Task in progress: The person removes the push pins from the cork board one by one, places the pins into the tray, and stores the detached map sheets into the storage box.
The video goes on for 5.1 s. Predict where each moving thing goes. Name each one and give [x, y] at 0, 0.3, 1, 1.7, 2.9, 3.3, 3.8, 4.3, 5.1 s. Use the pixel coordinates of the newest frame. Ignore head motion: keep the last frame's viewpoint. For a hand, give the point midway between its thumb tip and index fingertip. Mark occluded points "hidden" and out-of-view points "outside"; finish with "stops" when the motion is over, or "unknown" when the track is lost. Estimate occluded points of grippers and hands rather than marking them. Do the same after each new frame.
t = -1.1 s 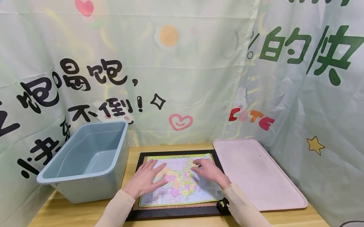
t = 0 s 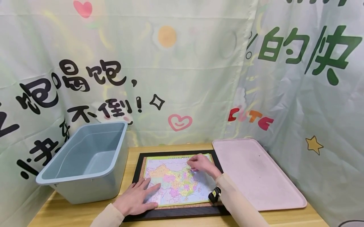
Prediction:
right hand: [190, 163] [189, 162] [187, 157] [184, 158] stops

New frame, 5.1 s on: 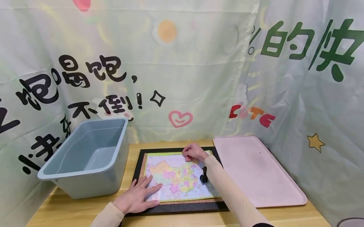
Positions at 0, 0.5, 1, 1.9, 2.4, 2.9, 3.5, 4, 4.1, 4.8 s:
small push pin: [183, 153] [183, 153] [183, 154] [183, 154] [185, 154] [186, 152] [186, 152] [191, 151] [193, 151] [202, 150]
right hand: [185, 155] [185, 156] [185, 156] [185, 154] [186, 155] [188, 153] [189, 153] [194, 153] [196, 152] [205, 151]

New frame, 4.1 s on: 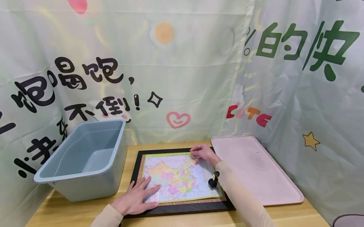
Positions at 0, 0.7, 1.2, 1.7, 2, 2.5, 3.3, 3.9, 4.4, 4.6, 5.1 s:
small push pin: [191, 151] [200, 150] [210, 151] [219, 152] [221, 153] [224, 154] [224, 155] hidden hidden hidden hidden
right hand: [194, 153] [203, 151] [213, 151] [222, 153] [226, 155] [228, 156] [228, 156] [226, 157] [217, 164] [216, 167] [215, 168]

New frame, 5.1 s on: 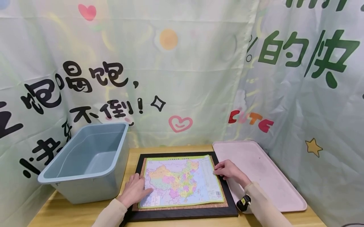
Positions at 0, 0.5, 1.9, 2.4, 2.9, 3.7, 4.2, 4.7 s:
colorful map sheet with green border: [180, 180] [181, 179] [181, 157] [179, 147] [171, 137] [161, 133] [152, 135] [145, 135]
left hand: [150, 190] [150, 182] [148, 176] [150, 184] [154, 197] [157, 204] unknown
right hand: [217, 173] [217, 169] [217, 153] [215, 145] [207, 138] [198, 134] [189, 132] [180, 129]

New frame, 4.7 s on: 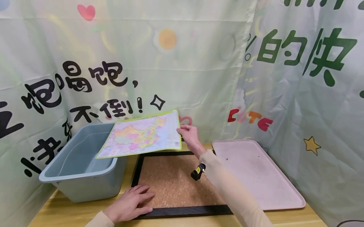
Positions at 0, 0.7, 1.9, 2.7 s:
colorful map sheet with green border: [143, 134] [132, 137] [110, 155] [110, 155]
right hand: [179, 128] [167, 122] [148, 125] [155, 137]

